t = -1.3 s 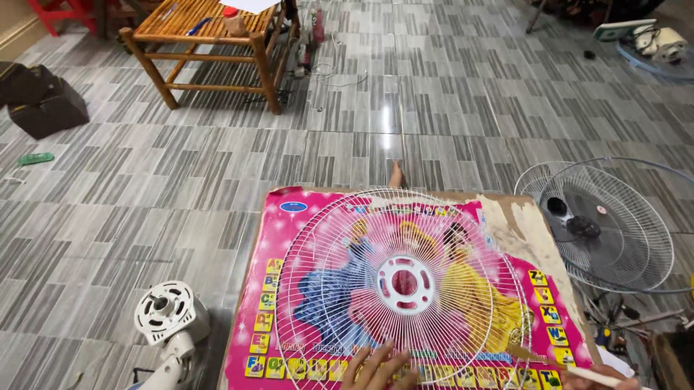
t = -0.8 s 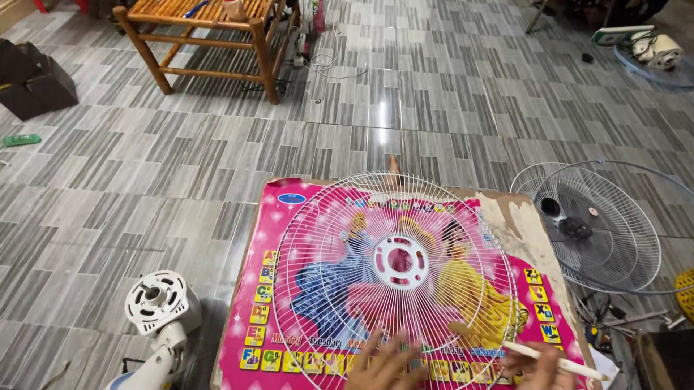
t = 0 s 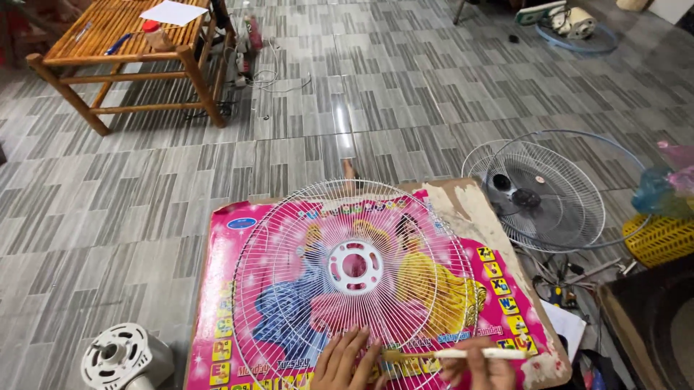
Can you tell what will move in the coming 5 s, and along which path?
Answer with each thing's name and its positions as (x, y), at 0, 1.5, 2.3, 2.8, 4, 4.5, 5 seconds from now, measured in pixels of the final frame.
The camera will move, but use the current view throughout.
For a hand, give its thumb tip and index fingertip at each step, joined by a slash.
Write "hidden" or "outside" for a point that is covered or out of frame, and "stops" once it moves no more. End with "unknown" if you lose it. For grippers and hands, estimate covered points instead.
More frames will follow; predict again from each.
white-handled paintbrush: (455, 354) (458, 362) (483, 340) (458, 354) (460, 362) (479, 328) (506, 305)
left hand: (390, 373)/(379, 341) (388, 384)/(381, 361) (384, 388)/(378, 362) (383, 387)/(378, 361) outside/(378, 364) outside/(378, 377) outside
right hand: (481, 347)/(467, 345) (492, 351)/(513, 348) (498, 339)/(512, 338) (471, 358)/(461, 352) (492, 350)/(479, 351) (495, 322)/(486, 321) (506, 312)/(498, 311)

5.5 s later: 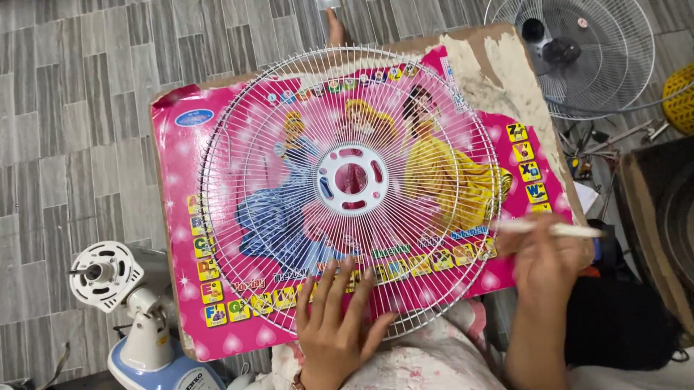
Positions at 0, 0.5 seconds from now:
white-handled paintbrush: (526, 226) (506, 209)
right hand: (536, 227)/(524, 228) (521, 201)/(514, 200)

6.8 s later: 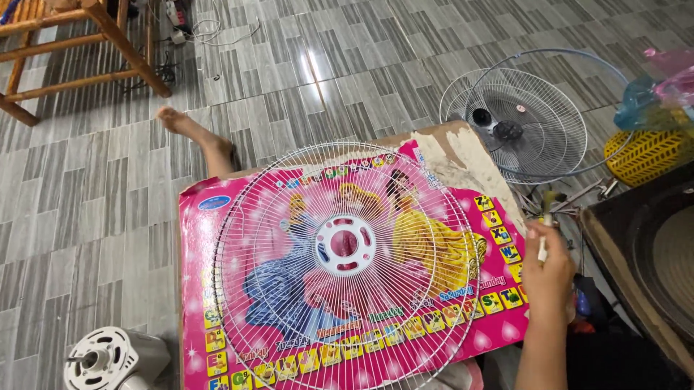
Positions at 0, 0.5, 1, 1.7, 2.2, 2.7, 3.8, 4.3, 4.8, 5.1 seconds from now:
white-handled paintbrush: (544, 231) (530, 226) (557, 250) (469, 302) (476, 278) (475, 276) (475, 290) (481, 281) (488, 273) (491, 278)
right hand: (533, 237)/(530, 229) (515, 235)/(516, 226) (577, 270)/(565, 238) (476, 290)/(494, 291) (495, 264)/(486, 271) (494, 264)/(484, 269) (491, 271)/(484, 279) (503, 266)/(486, 275) (504, 259)/(523, 250) (509, 263)/(526, 253)

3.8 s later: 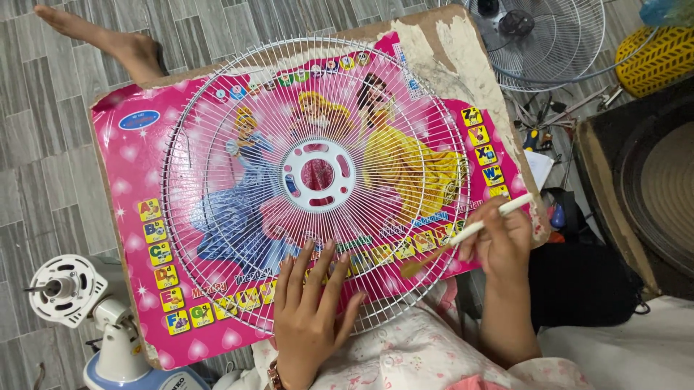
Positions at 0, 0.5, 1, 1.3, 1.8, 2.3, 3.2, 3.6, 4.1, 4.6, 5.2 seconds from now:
white-handled paintbrush: (470, 232) (478, 222) (485, 211) (489, 217) (491, 200) (458, 221) (447, 206) (464, 186) (432, 245) (480, 225) (512, 194)
right hand: (491, 212)/(480, 219) (506, 206)/(484, 215) (507, 195)/(530, 184) (512, 202)/(534, 188) (518, 182)/(533, 177) (481, 202)/(504, 194) (464, 193)/(491, 186) (483, 177)/(506, 190) (451, 247)/(472, 246) (495, 231)/(512, 231) (533, 192)/(526, 193)

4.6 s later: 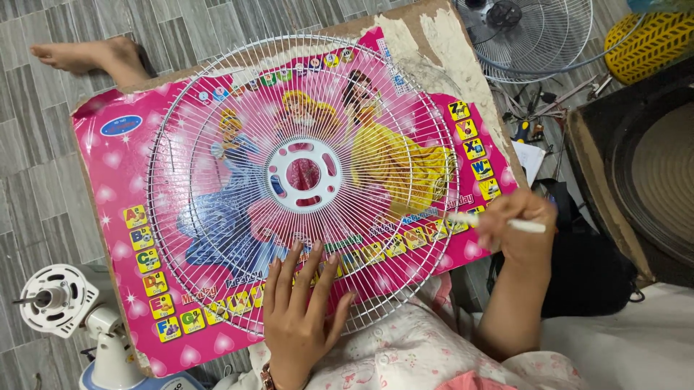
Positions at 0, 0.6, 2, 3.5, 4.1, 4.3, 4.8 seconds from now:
white-handled paintbrush: (472, 219) (504, 186) (476, 181) (604, 188) (519, 186) (472, 221) (494, 181)
right hand: (487, 224)/(504, 224) (524, 183)/(518, 184) (490, 206)/(489, 168) (572, 222)/(572, 177) (517, 175)/(512, 176) (466, 222)/(470, 220) (506, 165)/(514, 179)

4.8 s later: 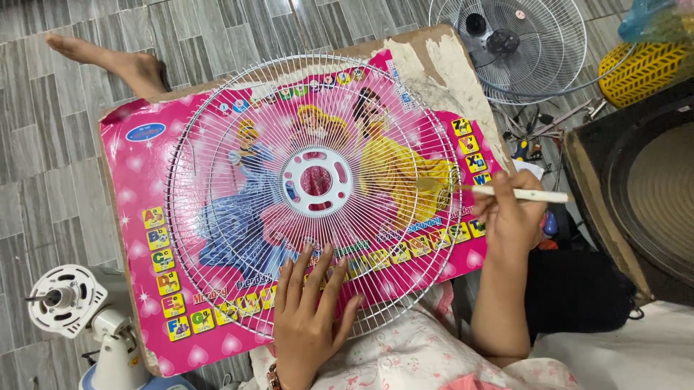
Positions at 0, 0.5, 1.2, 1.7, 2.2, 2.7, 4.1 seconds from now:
white wire fan grille: (317, 181) (315, 179) (316, 181) (316, 181) (318, 180) (336, 184) (335, 168)
white-handled paintbrush: (490, 191) (469, 215) (471, 211) (479, 195) (465, 228) (517, 193) (492, 199)
left hand: (359, 294)/(343, 257) (360, 293)/(344, 256) (359, 293)/(345, 256) (360, 294)/(344, 259) (388, 315)/(357, 252) (366, 357)/(361, 274) (276, 309)/(271, 255)
right hand: (501, 177)/(509, 190) (465, 202)/(476, 209) (495, 193)/(480, 202) (502, 179)/(505, 172) (479, 204)/(473, 208) (551, 183)/(536, 185) (508, 188)/(523, 184)

